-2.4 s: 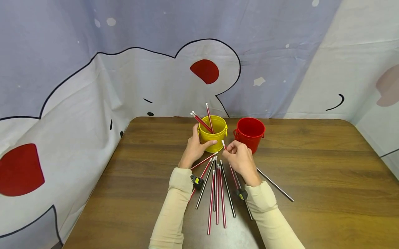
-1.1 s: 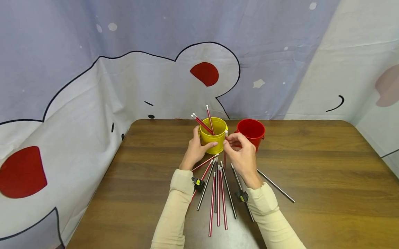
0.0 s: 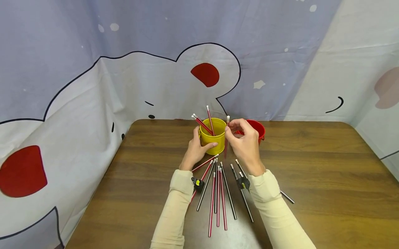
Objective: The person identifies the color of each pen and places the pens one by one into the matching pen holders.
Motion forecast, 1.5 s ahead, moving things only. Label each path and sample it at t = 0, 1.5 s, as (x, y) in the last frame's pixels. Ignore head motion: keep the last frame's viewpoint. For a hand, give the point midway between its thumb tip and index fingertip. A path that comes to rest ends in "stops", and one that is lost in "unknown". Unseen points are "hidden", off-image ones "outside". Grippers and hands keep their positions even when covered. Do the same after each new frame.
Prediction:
red pencil with white eraser: (227, 137) (221, 111)
right hand: (227, 127) (221, 99)

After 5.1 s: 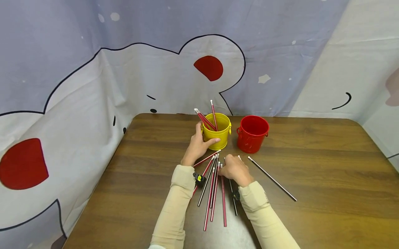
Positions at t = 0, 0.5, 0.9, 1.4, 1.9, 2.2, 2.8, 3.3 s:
red pencil with white eraser: (223, 195) (225, 195) (227, 188) (226, 174) (224, 162) (224, 157) (223, 151) (224, 147)
right hand: (222, 172) (222, 171) (221, 164) (222, 153) (221, 144) (222, 139) (222, 136) (222, 133)

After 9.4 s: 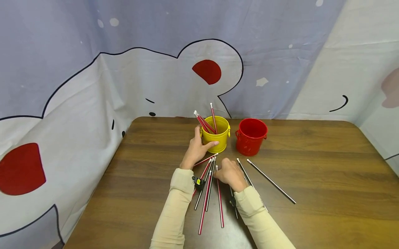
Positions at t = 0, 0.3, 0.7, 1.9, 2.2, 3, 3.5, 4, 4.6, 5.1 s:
red pencil with white eraser: (220, 197) (221, 196) (218, 190) (220, 158) (219, 156) (217, 155) (219, 146) (220, 128) (220, 115) (221, 108)
right hand: (218, 174) (218, 173) (218, 169) (217, 143) (218, 142) (216, 143) (218, 133) (218, 117) (218, 102) (220, 95)

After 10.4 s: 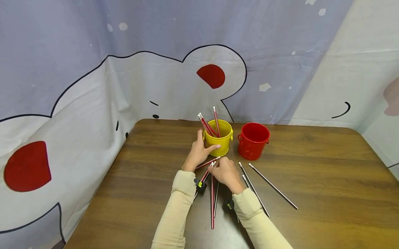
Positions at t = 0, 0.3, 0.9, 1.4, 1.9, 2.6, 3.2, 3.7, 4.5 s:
red pencil with white eraser: (212, 196) (216, 188) (215, 177) (215, 171) (215, 166) (215, 163) (217, 159) (220, 145) (221, 124)
right hand: (213, 170) (212, 163) (212, 153) (212, 150) (214, 148) (213, 148) (216, 144) (220, 130) (221, 108)

